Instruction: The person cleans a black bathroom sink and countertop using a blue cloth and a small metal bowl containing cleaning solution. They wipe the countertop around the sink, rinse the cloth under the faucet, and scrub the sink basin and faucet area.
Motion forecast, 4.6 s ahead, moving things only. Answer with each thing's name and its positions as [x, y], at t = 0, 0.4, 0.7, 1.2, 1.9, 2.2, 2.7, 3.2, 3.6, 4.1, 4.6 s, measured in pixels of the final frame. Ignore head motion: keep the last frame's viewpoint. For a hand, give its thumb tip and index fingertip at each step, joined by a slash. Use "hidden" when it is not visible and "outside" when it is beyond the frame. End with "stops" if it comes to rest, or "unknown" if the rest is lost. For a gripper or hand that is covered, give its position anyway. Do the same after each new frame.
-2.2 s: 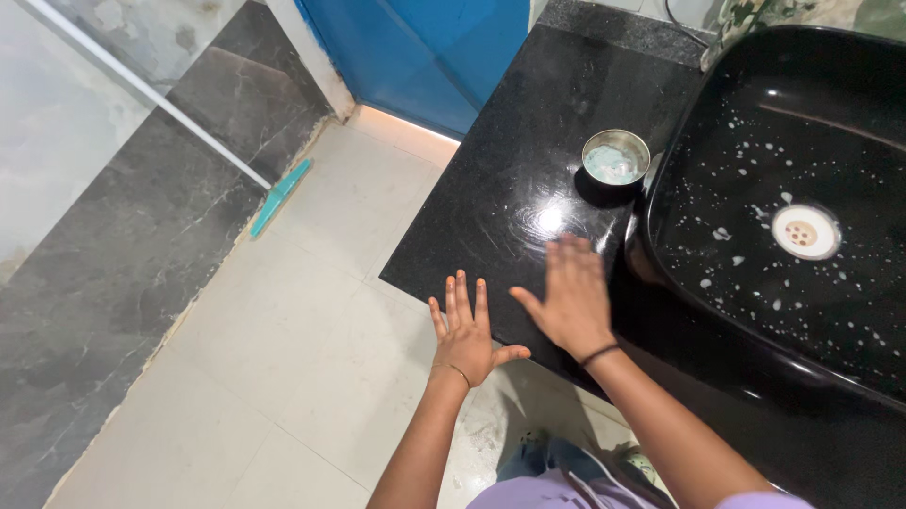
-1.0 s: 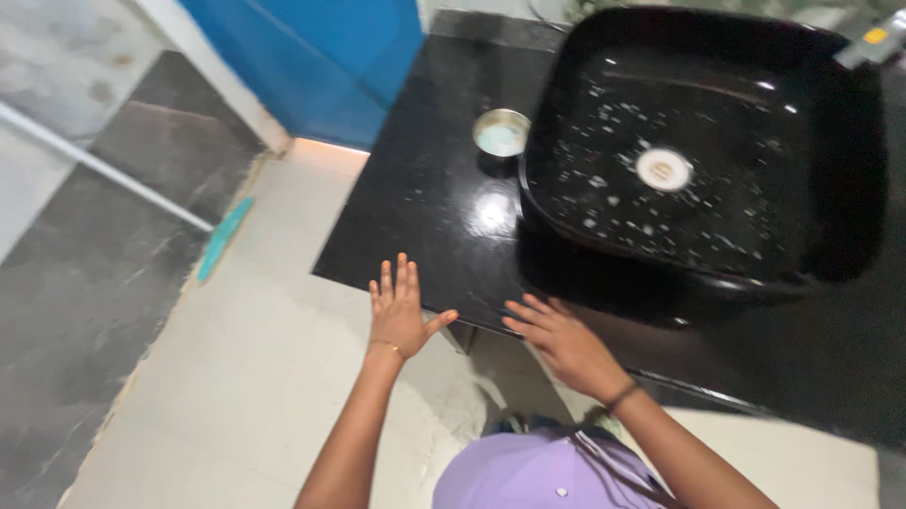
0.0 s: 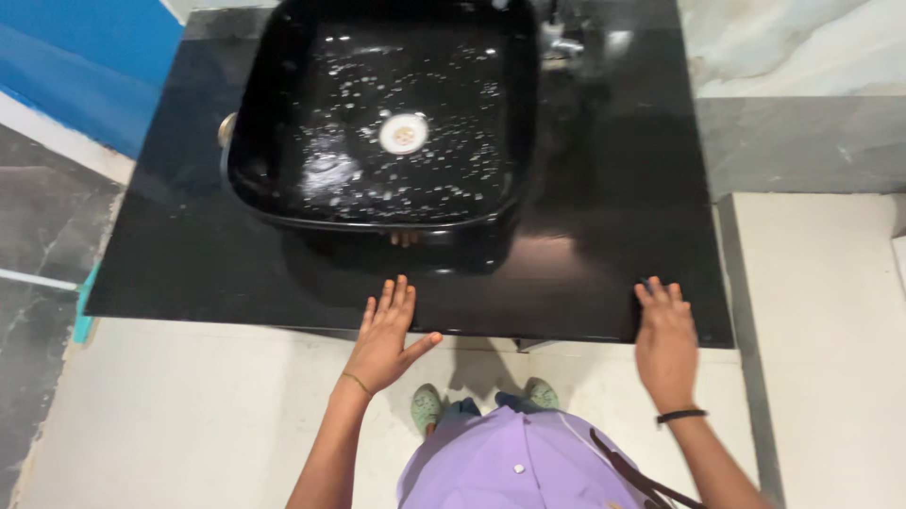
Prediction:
small blue cloth: [646, 284] hidden hidden hidden hidden [643, 248] [627, 221] [611, 191] [585, 192] [550, 192] [509, 193]
left hand: [441, 338]/[409, 286] [557, 344]/[531, 293] [582, 331]/[563, 282] [585, 322]/[569, 271] [580, 314]/[530, 264] [527, 326]/[470, 268] [534, 326]/[477, 265] [513, 320]/[516, 290] [413, 243]/[388, 208] [413, 248]/[390, 224] [411, 247]/[396, 221]
right hand: [648, 310]/[637, 282] [619, 345]/[591, 321] [666, 317]/[659, 282] [683, 242]/[662, 219] [602, 238]/[624, 198] [641, 306]/[651, 250] [535, 291]/[539, 244] [622, 214]/[608, 193] [486, 224]/[475, 199] [488, 186]/[512, 209] [531, 207]/[513, 181]

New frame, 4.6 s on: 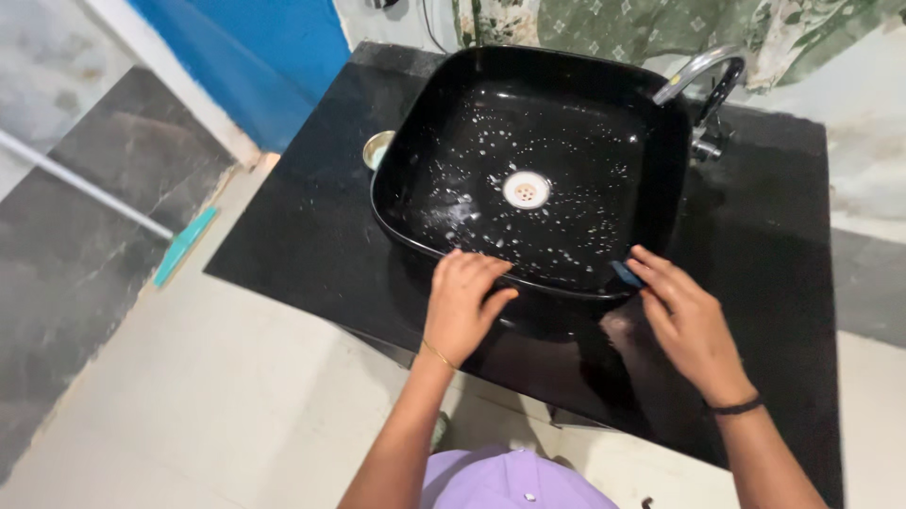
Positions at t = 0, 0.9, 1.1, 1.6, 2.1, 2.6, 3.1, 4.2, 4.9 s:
small blue cloth: [626, 273] [495, 275] [410, 236] [467, 259] [535, 285] [537, 302] [641, 294] [673, 171] hidden
left hand: [512, 296]/[506, 267] [387, 264]/[395, 230] [368, 261]/[396, 226] [371, 278]/[406, 236] [392, 271]/[423, 238] [480, 306]/[520, 269] [553, 323]/[589, 279] [678, 279]/[648, 241] [686, 272]/[671, 230]
right hand: [645, 292]/[633, 263] [488, 289]/[501, 268] [413, 251]/[431, 248] [486, 305]/[456, 280] [545, 320]/[539, 294] [537, 325]/[539, 312] [632, 309]/[645, 303] [679, 166]/[680, 158] [676, 187]/[669, 183]

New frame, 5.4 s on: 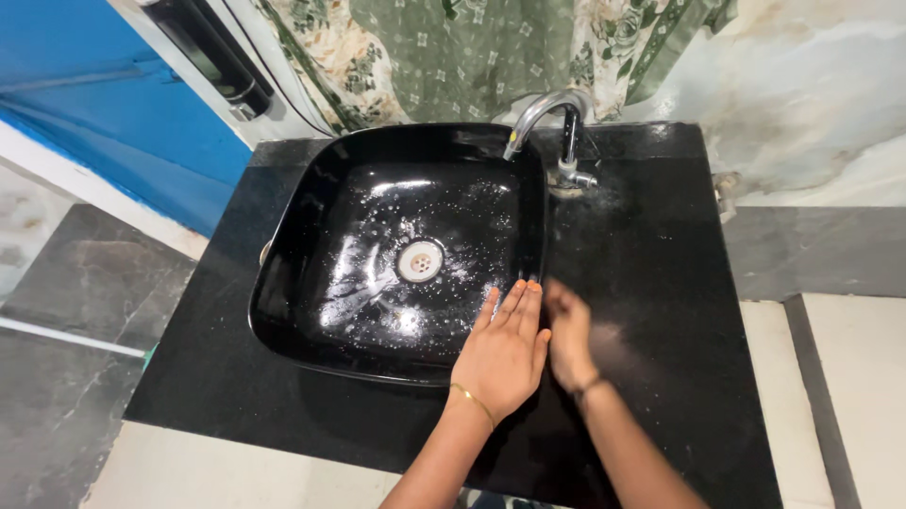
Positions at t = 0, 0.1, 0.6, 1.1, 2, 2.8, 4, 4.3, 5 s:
small blue cloth: hidden hidden [541, 236] hidden hidden hidden hidden hidden [349, 357]
left hand: [544, 333]/[530, 287] [544, 334]/[531, 289] [541, 337]/[532, 291] [539, 334]/[531, 289] [387, 363]/[358, 318] [244, 361]/[254, 319] [263, 354]/[270, 327] [279, 366]/[287, 346] [289, 337]/[305, 332]
right hand: [548, 297]/[537, 280] [557, 228]/[553, 214] [549, 252]/[548, 235] [538, 207]/[533, 208] [499, 348]/[502, 347] [347, 354]/[368, 359] [348, 381]/[343, 362] [415, 377]/[415, 364] [356, 375]/[354, 350]

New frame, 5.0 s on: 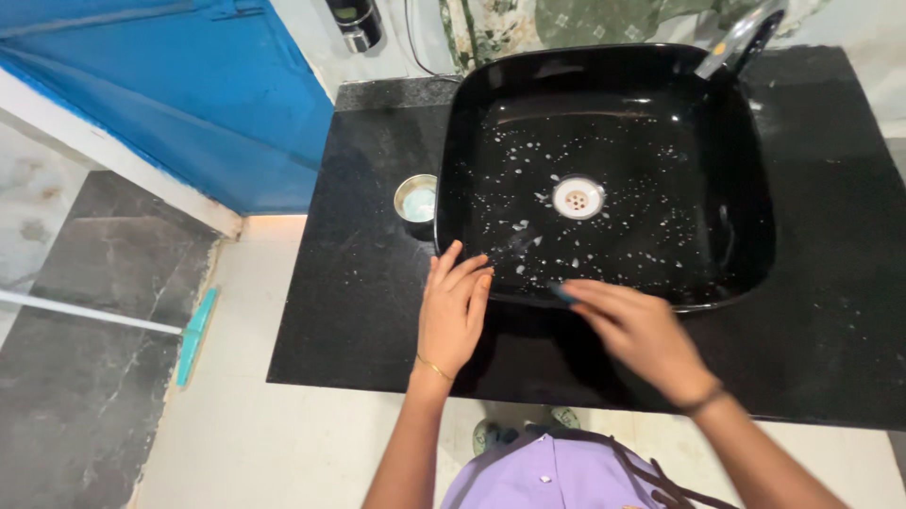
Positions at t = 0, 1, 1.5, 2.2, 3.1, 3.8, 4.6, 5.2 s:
small blue cloth: [563, 294] [479, 260] [460, 219] [511, 237] [532, 279] [626, 216] [639, 132] [493, 175]
left hand: [484, 278]/[489, 273] [462, 277]/[417, 230] [460, 273]/[419, 219] [445, 273]/[424, 210] [476, 260]/[482, 239] [477, 257]/[484, 232] [478, 248]/[488, 229] [474, 247]/[485, 227]
right hand: [578, 311]/[568, 286] [484, 264]/[474, 237] [475, 230]/[465, 213] [526, 231]/[495, 223] [557, 292]/[535, 282] [640, 220]/[621, 213] [642, 144]/[638, 134] [500, 178]/[487, 164]

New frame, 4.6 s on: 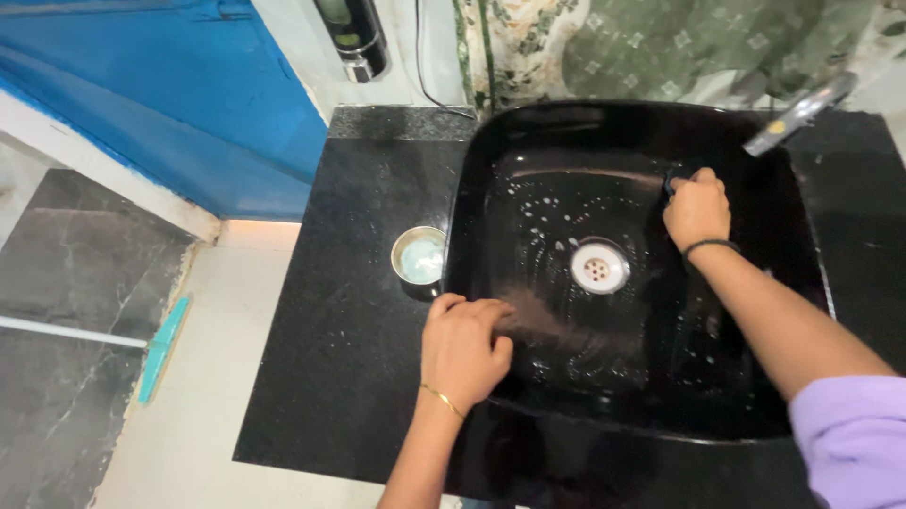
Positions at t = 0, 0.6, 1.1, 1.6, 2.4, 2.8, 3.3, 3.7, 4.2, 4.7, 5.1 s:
small blue cloth: [670, 185] [509, 224] hidden hidden [629, 239] [537, 265] [628, 386] [606, 381] [644, 320] [680, 314] [688, 362]
left hand: [498, 333]/[509, 310] [492, 328]/[505, 305] [492, 332]/[505, 305] [495, 325]/[504, 310] [496, 320]/[504, 311] [477, 313]/[494, 310] [480, 339]/[488, 335] [493, 369]/[492, 345] [518, 367]/[491, 371] [524, 368]/[511, 352] [522, 370]/[512, 347]
right hand: [672, 199]/[668, 187] [516, 227]/[502, 211] [661, 203]/[659, 188] [554, 216]/[552, 209] [638, 248]/[620, 227] [554, 278]/[532, 263] [654, 401]/[616, 388] [629, 394]/[610, 375] [672, 333]/[647, 317] [711, 314]/[687, 306] [720, 362]/[693, 354]

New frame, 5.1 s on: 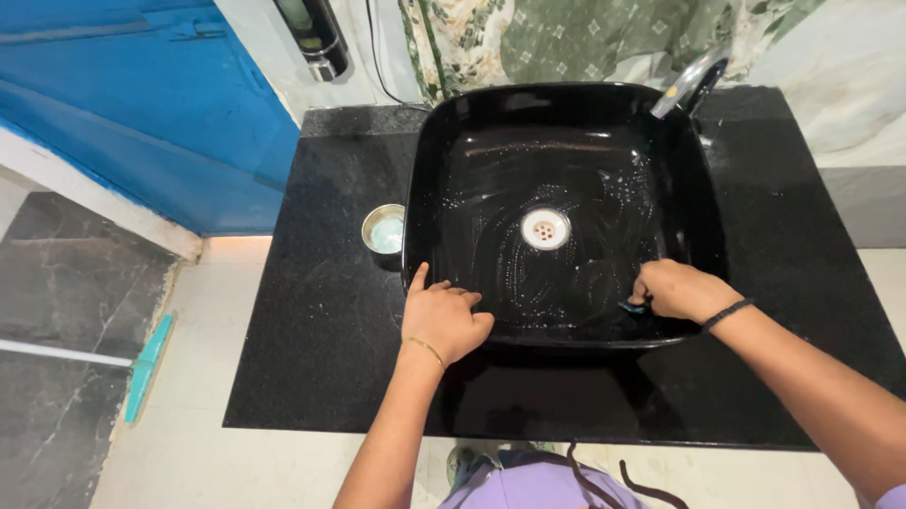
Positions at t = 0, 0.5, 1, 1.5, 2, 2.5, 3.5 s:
left hand: [479, 312]/[473, 298] [479, 302]/[476, 292] [482, 310]/[476, 306] [494, 305]/[482, 297] [532, 301]/[479, 238] [543, 289]/[491, 227] [532, 310]/[510, 290]
right hand: [658, 301]/[636, 298] [629, 315]/[631, 297] [622, 288]/[628, 261] [613, 291]/[613, 259] [614, 286]/[616, 249] [613, 289]/[618, 239] [612, 300]/[602, 248]

